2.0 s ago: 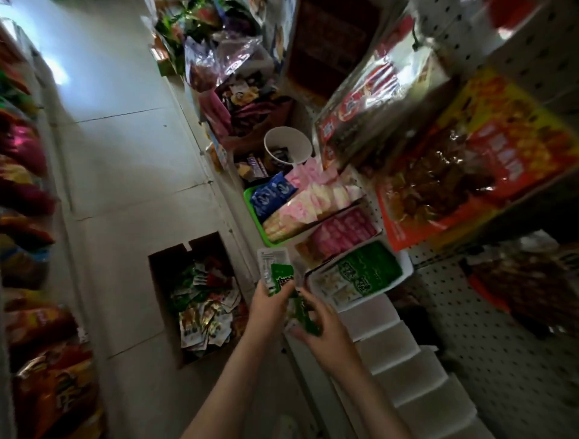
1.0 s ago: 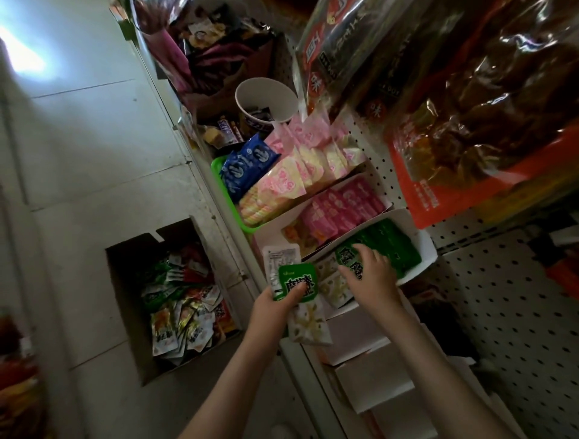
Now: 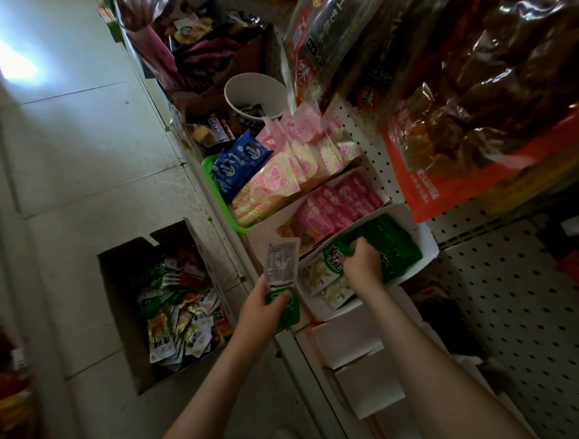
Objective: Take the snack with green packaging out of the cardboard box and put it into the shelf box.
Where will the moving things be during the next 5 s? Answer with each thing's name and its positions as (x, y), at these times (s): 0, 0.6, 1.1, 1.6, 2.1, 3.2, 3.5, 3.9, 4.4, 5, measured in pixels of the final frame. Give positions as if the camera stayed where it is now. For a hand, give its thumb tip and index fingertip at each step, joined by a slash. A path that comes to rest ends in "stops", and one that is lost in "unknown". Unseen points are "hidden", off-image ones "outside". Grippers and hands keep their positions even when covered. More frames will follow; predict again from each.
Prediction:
green and white snack packet: (282, 281) (297, 277) (288, 280) (284, 283) (296, 284) (342, 290) (339, 286) hidden hidden hidden
left hand: (288, 288)/(283, 267) (303, 286)/(303, 265) (295, 289)/(289, 267) (292, 289)/(287, 266) (306, 287)/(299, 277) (296, 289)/(303, 279) (297, 289)/(307, 278) (230, 289)/(240, 278) (135, 320)/(136, 306) (144, 308)/(147, 293)
right hand: (342, 255)/(348, 248) (347, 271)/(354, 240) (314, 304)/(302, 280) (330, 288)/(322, 256) (326, 271)/(323, 250) (346, 280)/(357, 273) (357, 279)/(377, 242) (306, 292)/(325, 254) (167, 305)/(170, 285) (181, 297)/(175, 281)

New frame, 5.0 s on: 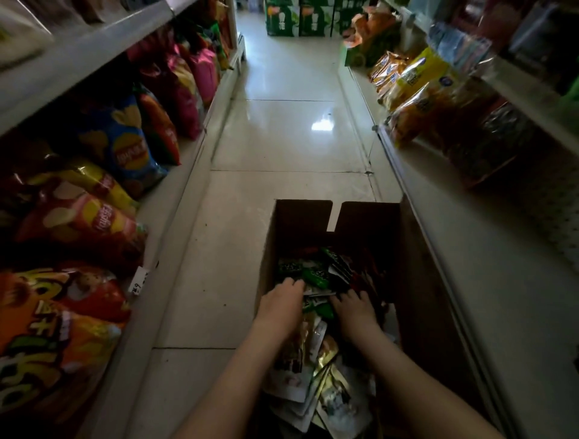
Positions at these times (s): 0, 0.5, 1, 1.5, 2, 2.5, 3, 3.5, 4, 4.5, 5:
green and white snack packet: hidden (332, 285) (343, 293) (319, 271) (312, 272) (308, 269) (325, 253) (294, 246) (296, 249) (295, 255) (302, 251)
green and white snack packet: hidden hidden hidden hidden hidden (338, 288) (325, 304) (298, 293) (300, 296) (298, 302) (306, 291)
left hand: (294, 301)/(304, 282) (312, 299)/(311, 268) (337, 295)/(333, 298) (320, 282)/(319, 279) (314, 282)/(308, 273) (307, 281)/(299, 266) (319, 280)/(324, 271) (300, 266)/(291, 260) (300, 271)/(289, 267) (298, 277)/(286, 270) (303, 273)/(294, 268)
right hand: (332, 319)/(329, 290) (325, 295)/(326, 297) (334, 269)/(330, 269) (353, 295)/(360, 283) (363, 312)/(365, 303) (357, 269)/(356, 279) (333, 258)/(331, 261) (324, 270)/(329, 255) (339, 290)/(339, 269) (339, 298)/(331, 269) (348, 277)/(348, 282)

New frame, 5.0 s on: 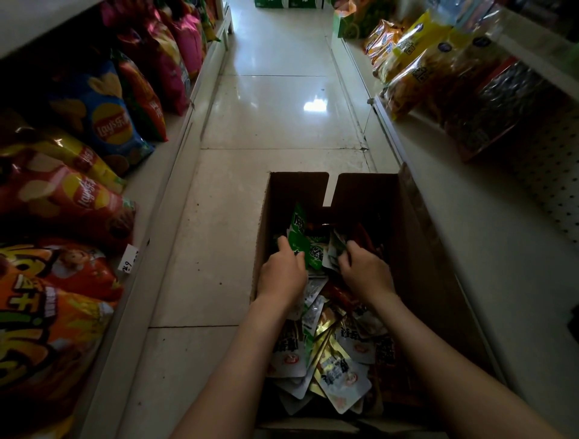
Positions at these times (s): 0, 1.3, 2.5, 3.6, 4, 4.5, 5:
green and white snack packet: (334, 251) (310, 258) (394, 72) hidden hidden hidden hidden
green and white snack packet: (298, 224) hidden (341, 131) hidden hidden hidden hidden
green and white snack packet: (303, 264) hidden (369, 275) hidden hidden hidden hidden
left hand: (299, 247)/(290, 242) (314, 262)/(298, 245) (380, 146)/(336, 191) unknown
right hand: (344, 251)/(345, 256) (313, 304)/(321, 304) (477, 117)/(448, 107) unknown

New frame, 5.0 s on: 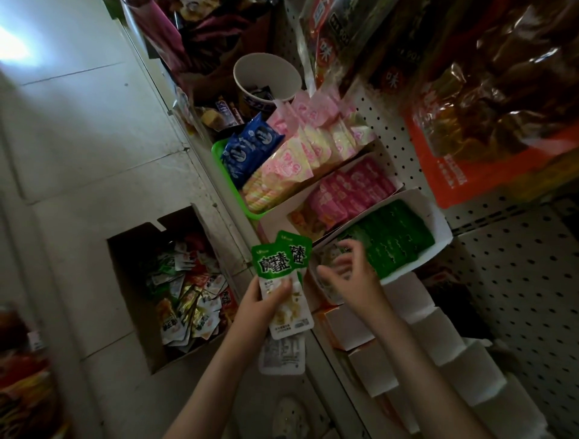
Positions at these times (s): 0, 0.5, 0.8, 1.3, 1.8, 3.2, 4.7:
green and white snack packet: (282, 290) (311, 288) (361, 250) (334, 250) (337, 252) (337, 252) hidden
green and white snack packet: (295, 253) (285, 290) (277, 238) (281, 228) (284, 230) (298, 244) (336, 250)
green and white snack packet: (282, 348) (281, 351) (278, 304) (279, 295) (282, 297) (292, 311) (320, 321)
green and white snack packet: hidden (274, 281) (256, 261) (259, 253) (261, 255) (274, 264) (306, 266)
left hand: (293, 283)/(289, 273) (295, 286)/(298, 275) (278, 262)/(275, 250) (278, 254)/(271, 238) (282, 258)/(277, 243) (294, 270)/(293, 255) (333, 278)/(327, 262)
right hand: (317, 268)/(334, 242) (301, 272)/(322, 247) (370, 237)/(389, 235) (350, 245)/(357, 225) (332, 287)/(319, 280) (316, 277)/(310, 280) (330, 260)/(328, 251)

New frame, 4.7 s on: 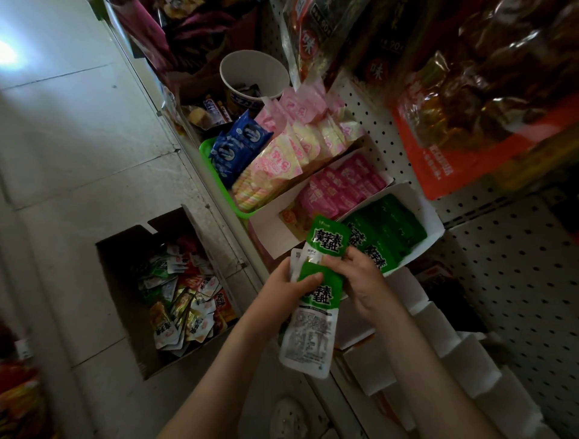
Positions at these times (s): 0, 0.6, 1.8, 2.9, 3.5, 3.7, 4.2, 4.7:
green and white snack packet: (325, 246) (362, 256) (348, 269) stops
green and white snack packet: (312, 320) (308, 306) (314, 278) (347, 233) (351, 256) (331, 249) (333, 247) (338, 244)
green and white snack packet: (297, 264) (284, 285) (294, 284) (305, 290) (278, 283) (279, 274) (295, 267) (315, 246)
left hand: (324, 275)/(319, 259) (299, 264)/(293, 258) (307, 251)/(302, 244) (322, 264)/(320, 257) (282, 261)/(278, 255) (282, 266)/(278, 253) (300, 270)/(287, 259) (303, 246)/(311, 249)
right hand: (322, 257)/(318, 248) (363, 258)/(378, 227) (295, 296)/(318, 260) (335, 246)/(336, 236) (359, 241)/(364, 241) (344, 228)/(347, 223) (350, 238)/(356, 209) (307, 264)/(305, 257)

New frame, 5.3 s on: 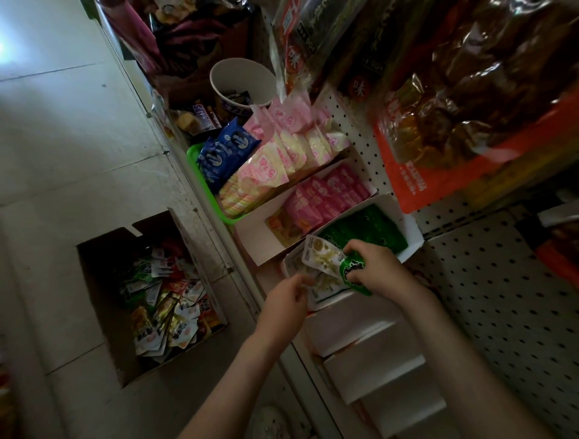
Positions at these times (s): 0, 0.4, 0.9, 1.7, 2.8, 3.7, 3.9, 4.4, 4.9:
green and white snack packet: (337, 263) (330, 277) (327, 277) hidden hidden hidden hidden hidden hidden
bunch of green snack packets: hidden hidden hidden hidden (121, 277) (121, 270) (119, 277) (131, 269) (123, 277)
left hand: (303, 283)/(317, 277) (310, 306)/(320, 290) (317, 288)/(319, 288) (117, 313)/(117, 298) (96, 293)/(95, 271) (88, 255)/(105, 249) (81, 261)/(84, 260) (102, 283)/(115, 274) (118, 297)/(131, 280)
right hand: (348, 273)/(341, 252) (340, 273)/(343, 254) (333, 272)/(349, 236) (157, 305)/(165, 278) (134, 264)/(125, 258) (127, 274)/(118, 259) (130, 275)/(124, 265) (154, 251)/(147, 254) (140, 252)/(135, 252)

